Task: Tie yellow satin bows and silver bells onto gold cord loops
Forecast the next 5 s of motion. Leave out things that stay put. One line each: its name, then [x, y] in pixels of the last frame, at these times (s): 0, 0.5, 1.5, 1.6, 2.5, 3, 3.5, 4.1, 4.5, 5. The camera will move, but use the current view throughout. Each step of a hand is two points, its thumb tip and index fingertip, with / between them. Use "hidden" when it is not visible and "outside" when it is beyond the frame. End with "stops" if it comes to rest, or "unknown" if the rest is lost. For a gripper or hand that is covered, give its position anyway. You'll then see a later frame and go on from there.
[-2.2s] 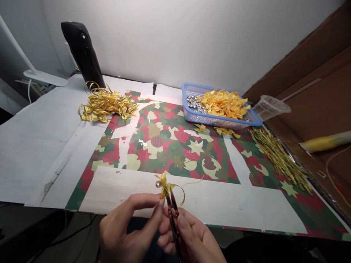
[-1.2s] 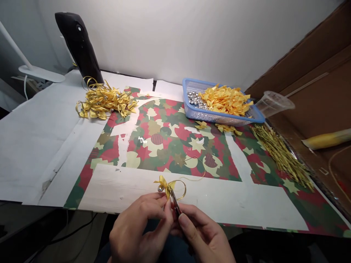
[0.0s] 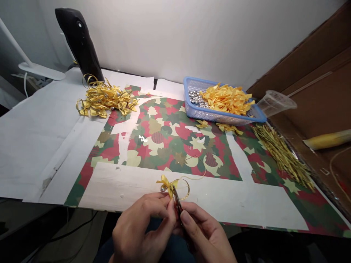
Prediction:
yellow bow ornament with silver bell and gold loop: [168, 185] [161, 182] [164, 195] [165, 195] [166, 205] [172, 199] [175, 202] [174, 205] stops
dark red thread snips: [180, 213] [198, 206] [219, 177] stops
left hand: [165, 202]/[171, 218] [158, 198]/[160, 211] [154, 193]/[156, 191] [153, 192]/[154, 190] [156, 197]/[151, 194] [157, 203]/[163, 208] [158, 207]/[173, 218] [155, 208]/[169, 222] [155, 212]/[162, 229] [155, 214]/[156, 209]
right hand: [180, 210]/[170, 206] [202, 199]/[198, 191] [174, 199]/[171, 202] [174, 199]/[172, 203] [181, 206]/[189, 216] [188, 212]/[185, 230] [189, 213]/[182, 217] [190, 215]/[181, 219] [188, 217]/[187, 227] [185, 215]/[192, 220]

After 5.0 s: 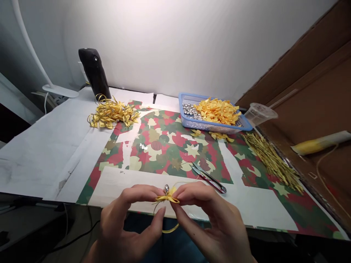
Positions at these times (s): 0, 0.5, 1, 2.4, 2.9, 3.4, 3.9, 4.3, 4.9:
yellow bow ornament with silver bell and gold loop: [167, 197] [166, 194] [170, 203] [172, 209] [199, 222] [210, 228] [209, 247] [208, 250] [179, 208]
left hand: [154, 207]/[154, 198] [157, 197]/[155, 184] [164, 193]/[153, 187] unknown
right hand: [177, 205]/[179, 204] [175, 198]/[176, 195] [180, 202]/[183, 198] [187, 215]/[189, 223] [204, 217]/[210, 216] [218, 222]/[223, 219] [213, 241]/[240, 261] [210, 239]/[230, 253] [194, 225]/[189, 216]

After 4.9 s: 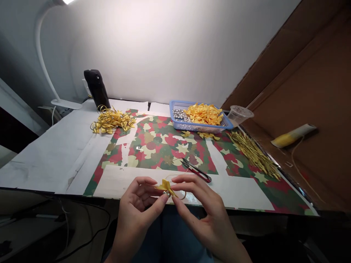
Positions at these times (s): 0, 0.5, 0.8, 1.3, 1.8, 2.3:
yellow bow ornament with silver bell and gold loop: [167, 188] [166, 189] [165, 190] [165, 194] [163, 195] [89, 125]
left hand: [167, 196]/[155, 186] [166, 190]/[159, 186] [161, 192]/[157, 188] [159, 190]/[157, 186] [159, 190]/[154, 189] [83, 123]/[82, 119]
right hand: [177, 200]/[172, 191] [171, 189]/[171, 196] [171, 190]/[172, 198] [171, 192]/[172, 201] [167, 187]/[169, 194] [185, 172]/[183, 173]

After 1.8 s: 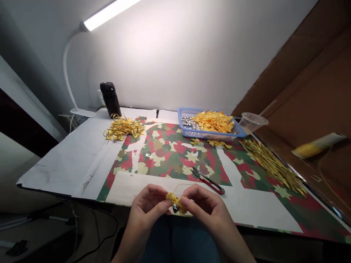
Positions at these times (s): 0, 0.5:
yellow bow ornament with silver bell and gold loop: [175, 203] [105, 132]
left hand: [172, 198]/[166, 196] [101, 130]/[100, 126]
right hand: [180, 195]/[181, 202] [197, 180]/[195, 181]

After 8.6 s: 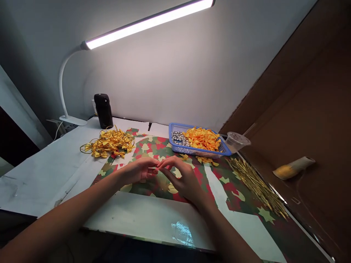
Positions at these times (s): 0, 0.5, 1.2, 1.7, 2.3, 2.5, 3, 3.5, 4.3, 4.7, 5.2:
thin yellow thread: [158, 169] [167, 164] [164, 160] [163, 163] [162, 161] [166, 163] [165, 161] [169, 161] [163, 161] [164, 161] [167, 160]
left hand: [161, 162]/[159, 168] [165, 167]/[158, 171] [163, 162]/[160, 167] [162, 163]/[160, 165] [162, 156]/[161, 159] [167, 167]/[165, 163] [165, 166]/[162, 168] [164, 163]/[161, 166] [162, 161]/[160, 162] [161, 163]/[160, 166] [161, 163]/[159, 167]
right hand: [162, 169]/[161, 172] [173, 157]/[174, 156] [169, 158]/[166, 154] [165, 162]/[163, 158] [164, 163]/[165, 160] [166, 161]/[167, 158] [169, 161]/[171, 156] [179, 156]/[180, 151] [167, 160]/[167, 161] [171, 157]/[170, 157] [176, 153]/[175, 154]

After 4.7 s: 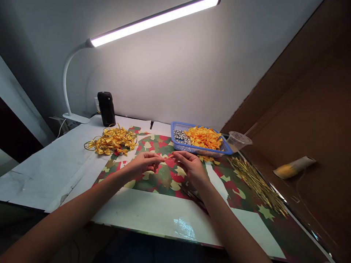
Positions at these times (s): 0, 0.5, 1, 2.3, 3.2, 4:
left hand: [164, 160]/[163, 163] [164, 160]/[162, 164] [163, 158]/[161, 163] [165, 154]/[159, 159] [170, 164]/[167, 166] [166, 160]/[164, 164]
right hand: [174, 154]/[173, 154] [179, 150]/[178, 151] [164, 166]/[165, 164] [176, 155]/[177, 157] [170, 159]/[172, 160] [171, 159]/[169, 160]

